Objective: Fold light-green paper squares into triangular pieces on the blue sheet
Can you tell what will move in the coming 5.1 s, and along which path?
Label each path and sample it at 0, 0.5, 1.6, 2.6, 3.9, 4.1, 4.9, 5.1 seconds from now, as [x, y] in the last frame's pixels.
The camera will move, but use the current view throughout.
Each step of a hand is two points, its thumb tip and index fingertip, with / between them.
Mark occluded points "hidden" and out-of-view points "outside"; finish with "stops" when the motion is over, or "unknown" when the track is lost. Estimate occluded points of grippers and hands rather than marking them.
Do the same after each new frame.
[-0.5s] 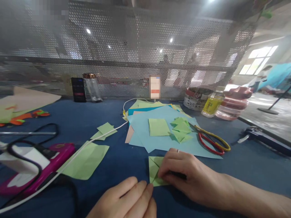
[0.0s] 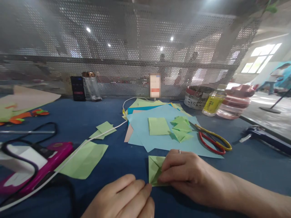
folded light-green paper: [156, 170] [157, 168] [160, 171] [168, 175] [160, 171] stops
right hand: [168, 179]/[159, 188] [170, 178]/[157, 185] [179, 182]/[171, 193] [178, 153]/[171, 162] [174, 173]/[166, 181] [174, 172]/[166, 182] stops

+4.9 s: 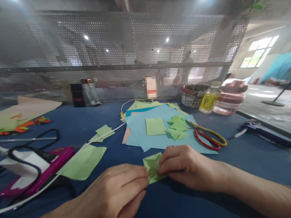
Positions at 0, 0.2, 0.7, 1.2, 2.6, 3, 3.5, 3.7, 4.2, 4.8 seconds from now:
folded light-green paper: [154, 168] [154, 167] [154, 167] [154, 166] [156, 168] [154, 162] [159, 171] [158, 168] [159, 170] [157, 168]
left hand: [145, 184]/[158, 179] [146, 189]/[157, 178] [148, 195]/[158, 180] [147, 198]/[157, 183] [153, 207]/[156, 187] [154, 196]/[153, 187] [147, 193]/[158, 173] [143, 182]/[146, 190] [139, 185]/[149, 191] [146, 193]/[161, 177]
right hand: [166, 170]/[158, 179] [166, 170]/[159, 179] [166, 169]/[159, 179] [168, 170]/[161, 179] [171, 173]/[170, 182] [167, 187]/[144, 175] [169, 166]/[155, 161] [165, 160]/[166, 163] [171, 161]/[158, 168] [164, 170]/[158, 175]

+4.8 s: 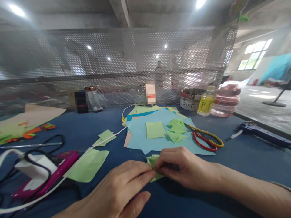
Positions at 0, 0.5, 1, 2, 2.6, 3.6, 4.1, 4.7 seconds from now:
left hand: [145, 190]/[159, 175] [146, 190]/[159, 182] [146, 188]/[157, 178] [149, 192]/[158, 180] [149, 194]/[157, 183] [149, 193]/[157, 181] [152, 191]/[159, 176] [150, 197]/[160, 185]
right hand: [162, 170]/[157, 174] [165, 171]/[159, 178] [167, 172]/[161, 182] [170, 172]/[163, 184] [171, 178]/[172, 186] [172, 166]/[163, 171] [166, 171]/[161, 178] [167, 170]/[162, 177]

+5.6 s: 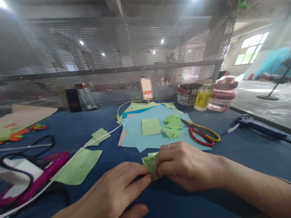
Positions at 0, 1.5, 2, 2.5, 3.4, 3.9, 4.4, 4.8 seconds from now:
folded light-green paper: [152, 165] [156, 167] [156, 166] [159, 173] [151, 152] [150, 148] [151, 144] [153, 149]
left hand: [145, 205]/[154, 180] [146, 204]/[156, 183] [142, 200]/[154, 184] [139, 166]/[150, 158] [150, 145]/[147, 150] [147, 143]/[146, 149] [147, 146]/[148, 153] [148, 156]/[151, 160]
right hand: [165, 169]/[160, 179] [171, 160]/[153, 164] [163, 152]/[153, 153] [161, 161]/[162, 158] [157, 148]/[160, 154] [156, 146]/[160, 152] [157, 145]/[160, 150] [156, 154]/[161, 152]

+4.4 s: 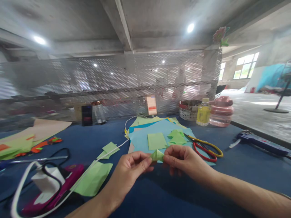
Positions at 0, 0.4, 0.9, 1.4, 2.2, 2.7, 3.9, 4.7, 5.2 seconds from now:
folded light-green paper: [157, 156] [159, 161] [158, 162] [159, 167] [157, 167] [158, 165] [158, 165] [157, 163] [155, 174]
left hand: [155, 158]/[156, 164] [156, 166]/[158, 170] [160, 166]/[162, 157] [160, 168]/[163, 163] [157, 164]/[161, 168] [162, 171]/[161, 169] [154, 169]/[150, 180] [150, 165]/[141, 179] [157, 170]/[153, 169]
right hand: [163, 157]/[165, 162] [162, 164]/[166, 164] [160, 167]/[167, 170] [162, 167]/[171, 172] [160, 168]/[162, 169] [160, 165]/[166, 171] [163, 169]/[163, 173] [163, 163]/[163, 167] [160, 174]/[160, 180]

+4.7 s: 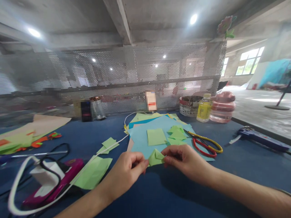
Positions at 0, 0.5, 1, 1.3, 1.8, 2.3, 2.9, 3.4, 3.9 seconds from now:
folded light-green paper: [156, 158] [154, 169] [158, 182] stops
left hand: [150, 160]/[140, 174] [156, 166]/[152, 164] [155, 180]/[157, 174] [152, 181]/[153, 177] [152, 181]/[152, 176] [152, 178]/[153, 178] [151, 176]/[153, 183] [150, 178]/[151, 190] [148, 181]/[149, 192]
right hand: [162, 158]/[163, 162] [159, 169]/[159, 175] [163, 179]/[160, 173] [166, 179]/[160, 174] [165, 178]/[155, 175] [168, 177]/[159, 176] [166, 178]/[162, 181] [165, 178]/[164, 187] [168, 178]/[167, 189]

